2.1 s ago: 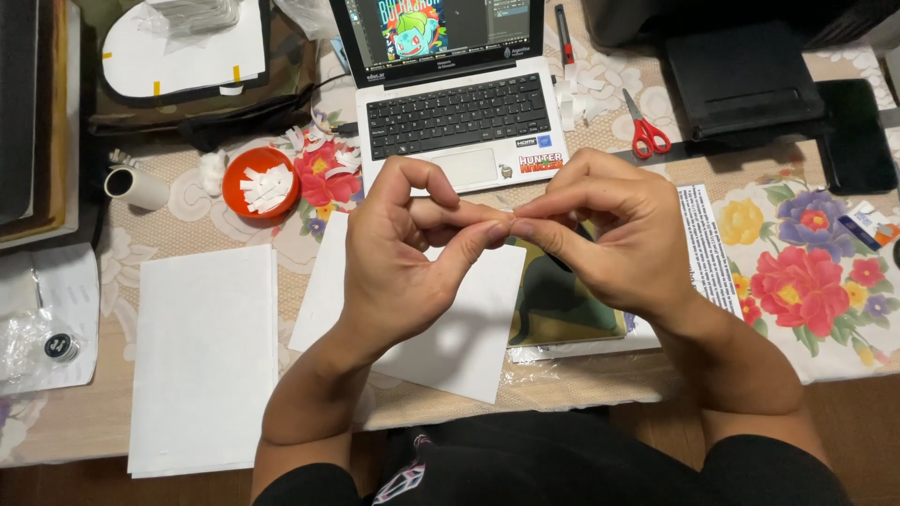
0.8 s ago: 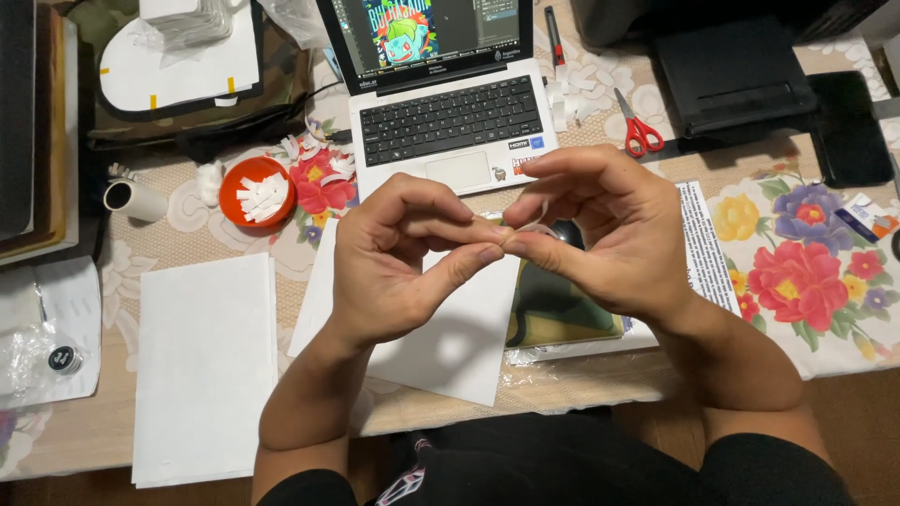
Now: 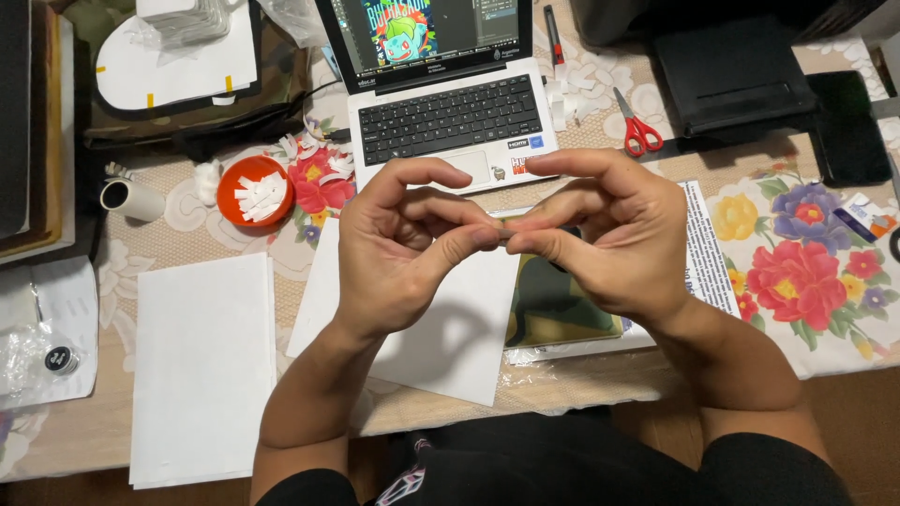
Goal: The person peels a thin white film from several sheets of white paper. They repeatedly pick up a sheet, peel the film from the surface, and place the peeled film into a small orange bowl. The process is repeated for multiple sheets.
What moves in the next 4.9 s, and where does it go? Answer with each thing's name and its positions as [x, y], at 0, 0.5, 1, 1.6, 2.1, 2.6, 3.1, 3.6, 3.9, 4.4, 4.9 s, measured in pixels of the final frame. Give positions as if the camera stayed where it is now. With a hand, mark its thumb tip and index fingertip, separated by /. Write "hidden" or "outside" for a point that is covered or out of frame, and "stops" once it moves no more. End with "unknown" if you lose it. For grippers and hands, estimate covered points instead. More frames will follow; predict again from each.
small white film strip: [503, 232] [504, 215] [497, 224] [503, 218] [503, 221] [504, 217] [523, 220] [550, 249] [556, 255] [541, 249] [537, 232]
left hand: [493, 231]/[464, 187] [470, 212]/[434, 180] [503, 237]/[494, 192] [475, 211]/[473, 228] [499, 228]/[493, 239] [474, 258]/[474, 216] [491, 224]/[491, 234] [541, 263]/[536, 260] [551, 266]/[552, 270] [535, 256]/[537, 260] [521, 254]/[525, 257]
right hand: [508, 242]/[533, 168] [544, 214]/[516, 153] [513, 232]/[542, 173] [546, 204]/[521, 160] [515, 224]/[511, 228] [533, 203]/[531, 215] [504, 239]/[514, 229] [565, 214]/[551, 251] [587, 188]/[558, 257] [547, 212]/[539, 250] [617, 204]/[523, 228]

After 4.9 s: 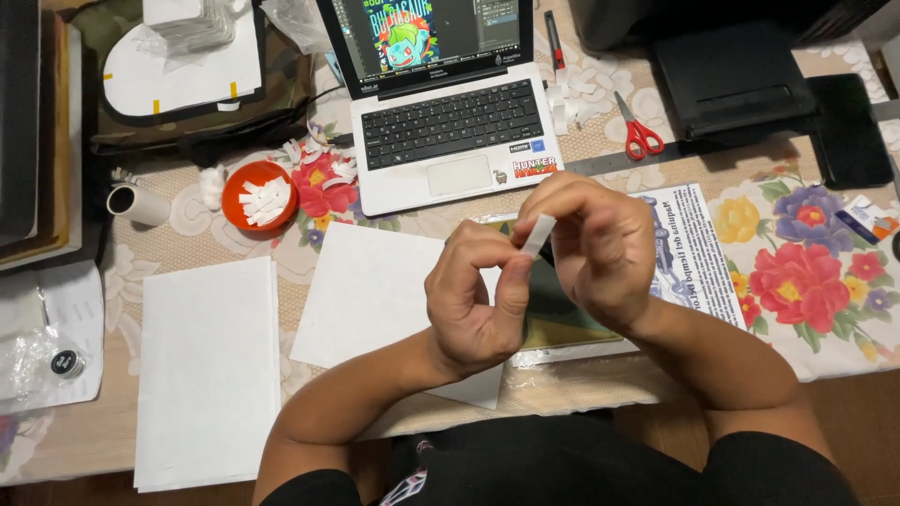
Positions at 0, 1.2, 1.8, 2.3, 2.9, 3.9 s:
small white film strip: [537, 235] [540, 236] [530, 231] [498, 229] hidden hidden
left hand: [521, 257]/[525, 259] [543, 249]/[548, 251] [496, 245]/[504, 242] [474, 242]/[473, 234] [213, 187]/[224, 179] [333, 257]/[314, 241]
right hand: [615, 207]/[523, 231] [546, 205]/[547, 235] [538, 195]/[540, 213] [508, 218]/[504, 226] [475, 231]/[485, 228] [458, 289]/[468, 239]

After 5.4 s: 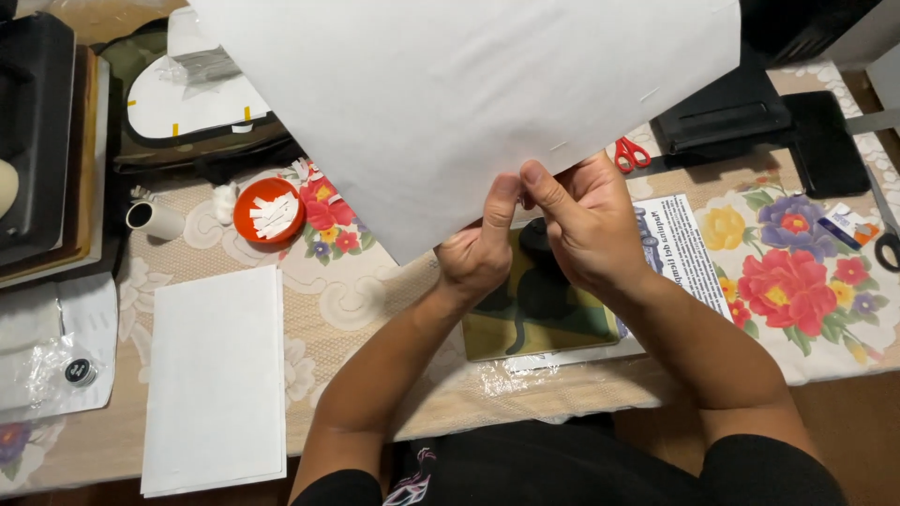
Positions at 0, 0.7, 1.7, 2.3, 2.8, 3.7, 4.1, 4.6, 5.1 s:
white paper sheet: [471, 91] [427, 103] [408, 114] [445, 97] [457, 92] [415, 91] [452, 87] [564, 94] [595, 105]
small white film strip: hidden [526, 186] [530, 187] [510, 187] [501, 204] [487, 199] [494, 205] hidden hidden
left hand: [514, 176]/[509, 169] [493, 175]/[476, 169] [520, 197]/[506, 172] [502, 169]/[470, 153] [484, 175]/[464, 158] [444, 155]/[418, 140] [452, 161]/[434, 152] [492, 199]/[482, 195] [508, 212]/[501, 207]
right hand: [532, 171]/[535, 140] [528, 190]/[578, 212] [539, 178]/[578, 194] [513, 189]/[536, 214] [502, 227]/[527, 229] [490, 222]/[512, 199] [505, 208]/[505, 198] [525, 184]/[533, 172] [537, 161]/[553, 147]

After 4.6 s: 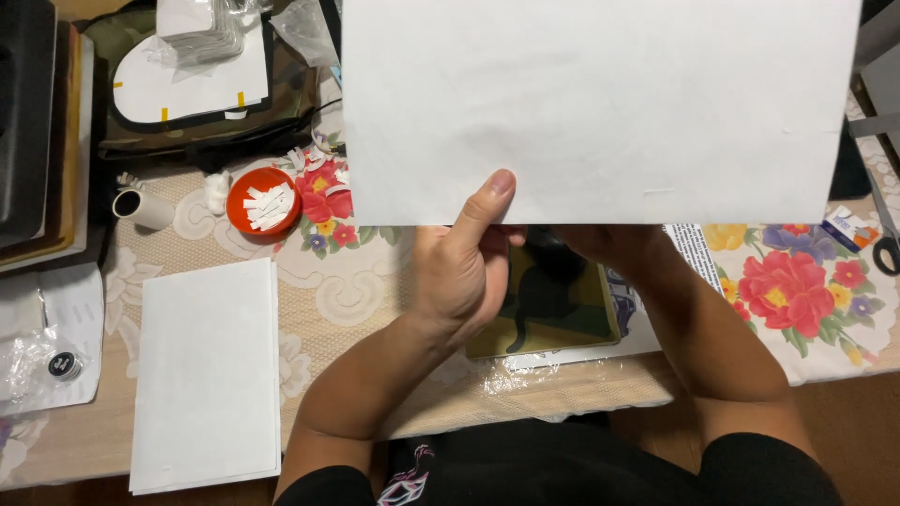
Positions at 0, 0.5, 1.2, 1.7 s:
white paper sheet: [593, 91] [620, 104] [316, 240] [401, 319]
small white film strip: hidden hidden [601, 153] [548, 247]
left hand: [504, 198]/[493, 193] [519, 211]/[512, 206] [328, 322]/[332, 329] [387, 379]/[398, 390]
right hand: [537, 183]/[547, 171] [552, 159]/[570, 145] [608, 172]/[645, 138] [599, 146]/[584, 141]

